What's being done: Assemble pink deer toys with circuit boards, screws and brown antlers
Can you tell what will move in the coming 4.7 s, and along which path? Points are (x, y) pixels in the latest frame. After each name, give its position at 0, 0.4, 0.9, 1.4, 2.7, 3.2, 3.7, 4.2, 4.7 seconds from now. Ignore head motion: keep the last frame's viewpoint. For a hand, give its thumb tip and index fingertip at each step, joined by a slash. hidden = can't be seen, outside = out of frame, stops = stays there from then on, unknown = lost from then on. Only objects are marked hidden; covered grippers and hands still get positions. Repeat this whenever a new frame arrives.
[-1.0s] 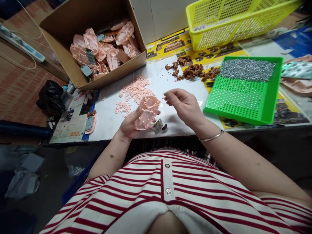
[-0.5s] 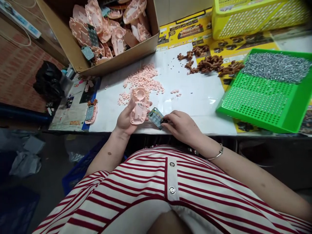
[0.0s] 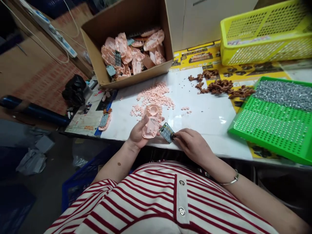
pink plastic toy shell: (152, 121) (154, 124) (168, 130) (168, 132) (168, 138) (164, 138) (171, 143) stops
circuit board with wired speaker: (167, 133) (171, 132) (191, 144) (183, 142) (187, 155) (193, 130) (194, 128) (191, 131) (192, 131)
left hand: (150, 114)/(157, 111) (149, 115)/(161, 112) (155, 121)/(177, 123) (164, 121)/(180, 120) (174, 123)/(175, 124) (173, 123)/(171, 128) (184, 143)/(180, 131) (182, 134)/(177, 132) (184, 135)/(177, 129)
right hand: (175, 137)/(173, 136) (180, 133)/(179, 131) (188, 134)/(180, 129) (181, 126)/(176, 123) (173, 142)/(171, 120) (198, 134)/(194, 122) (188, 127)/(189, 118) (186, 131)/(190, 124) (186, 128)/(195, 127)

